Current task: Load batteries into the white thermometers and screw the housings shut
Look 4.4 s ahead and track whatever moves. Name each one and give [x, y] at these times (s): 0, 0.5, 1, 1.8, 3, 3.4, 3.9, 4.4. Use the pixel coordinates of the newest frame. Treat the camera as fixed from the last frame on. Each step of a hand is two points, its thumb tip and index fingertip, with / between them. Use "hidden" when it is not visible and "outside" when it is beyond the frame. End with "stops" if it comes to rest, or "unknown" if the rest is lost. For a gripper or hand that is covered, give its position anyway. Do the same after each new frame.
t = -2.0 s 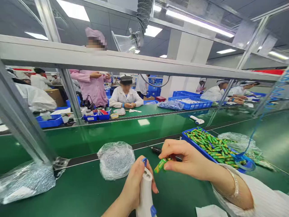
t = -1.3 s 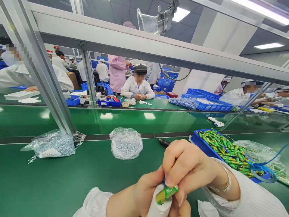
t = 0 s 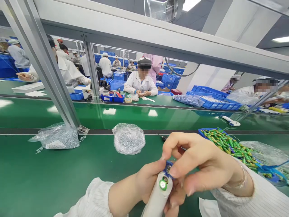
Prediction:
white thermometer with blue cap: [158, 198] [138, 156] [117, 143] [136, 161] [141, 159] [143, 161] [141, 141] [162, 109]
black electric screwdriver: [178, 145] [178, 145] [178, 145] [178, 145] [178, 145] [178, 145] [178, 145] [187, 136]
green and yellow battery: hidden outside outside [147, 143] hidden hidden hidden hidden
left hand: [162, 156]/[168, 189] [131, 120]/[140, 130] [106, 108]/[118, 117] [146, 134]/[148, 139] [139, 132]/[147, 137] [138, 133]/[147, 136] [133, 128]/[133, 126] [127, 141]/[127, 140]
right hand: [192, 195]/[174, 181] [167, 179]/[162, 179] outside [152, 145]/[148, 149] [146, 136]/[138, 133] [147, 143]/[141, 132] [147, 126]/[148, 132] [176, 140]/[177, 144]

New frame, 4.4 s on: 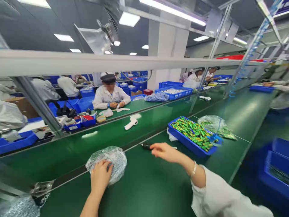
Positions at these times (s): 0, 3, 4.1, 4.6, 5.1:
black electric screwdriver: [151, 148] [133, 150] [221, 145] [219, 153] [220, 147]
left hand: [111, 167]/[112, 165] [152, 148]/[150, 142] unknown
right hand: [150, 149]/[154, 151] [131, 160]/[127, 151] [243, 142]/[228, 129] [232, 152]/[221, 138] [239, 146]/[223, 136]

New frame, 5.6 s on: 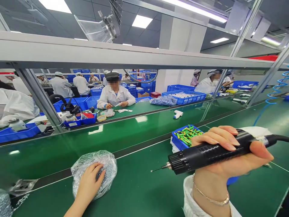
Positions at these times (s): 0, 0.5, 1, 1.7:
black electric screwdriver: [217, 151] [210, 153] [209, 152] [212, 150]
right hand: [265, 150]/[236, 136] [242, 137]/[223, 127] [245, 137]/[223, 127] [247, 136]/[225, 126]

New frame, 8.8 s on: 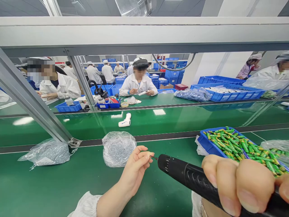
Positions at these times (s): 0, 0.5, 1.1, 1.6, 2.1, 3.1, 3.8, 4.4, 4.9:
white thermometer with blue cap: [126, 121] [133, 119] [162, 181] [159, 185] stops
black electric screwdriver: hidden hidden hidden [150, 148] [141, 149] [143, 151] [140, 152] [129, 157] [130, 153]
left hand: [150, 154]/[145, 149] [140, 121]/[138, 118] [164, 205]/[169, 187] outside/[178, 195] outside/[179, 197] [172, 203]/[162, 179] [177, 212]/[168, 180] outside/[177, 190] outside/[179, 189]

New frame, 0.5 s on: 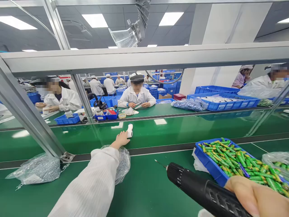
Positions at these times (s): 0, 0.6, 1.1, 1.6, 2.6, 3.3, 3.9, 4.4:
white thermometer with blue cap: [129, 131] [153, 203] [149, 209] [148, 209] [146, 210] [147, 208] stops
black electric screwdriver: hidden hidden [126, 164] [121, 166] [121, 168] [118, 168] [107, 174] [110, 170]
left hand: [136, 133]/[134, 130] outside/[165, 211] outside outside outside/[158, 201] outside/[164, 202] outside/[174, 216] outside/[176, 215]

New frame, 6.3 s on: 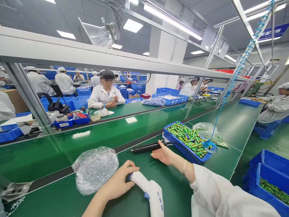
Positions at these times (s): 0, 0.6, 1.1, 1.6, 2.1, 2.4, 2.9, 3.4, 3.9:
white thermometer with blue cap: [149, 190] [138, 195] [131, 185] [132, 180] stops
green and yellow battery: hidden hidden hidden [165, 131] [128, 157] [129, 158] hidden hidden hidden
green and yellow battery: hidden hidden hidden [167, 132] [132, 153] [132, 154] [131, 156] [131, 158] hidden
left hand: [130, 180]/[141, 172] [144, 173]/[147, 169] [126, 158]/[129, 158] [125, 155]/[129, 159] [122, 154]/[131, 155] [122, 154]/[132, 153] [122, 154]/[132, 157] stops
right hand: [154, 141]/[151, 147] [172, 132]/[174, 132] [169, 132]/[171, 131] [162, 132]/[163, 130] [130, 156]/[127, 156] [130, 158]/[125, 156] [135, 156]/[129, 158] [132, 156]/[130, 155] [152, 165]/[146, 163]

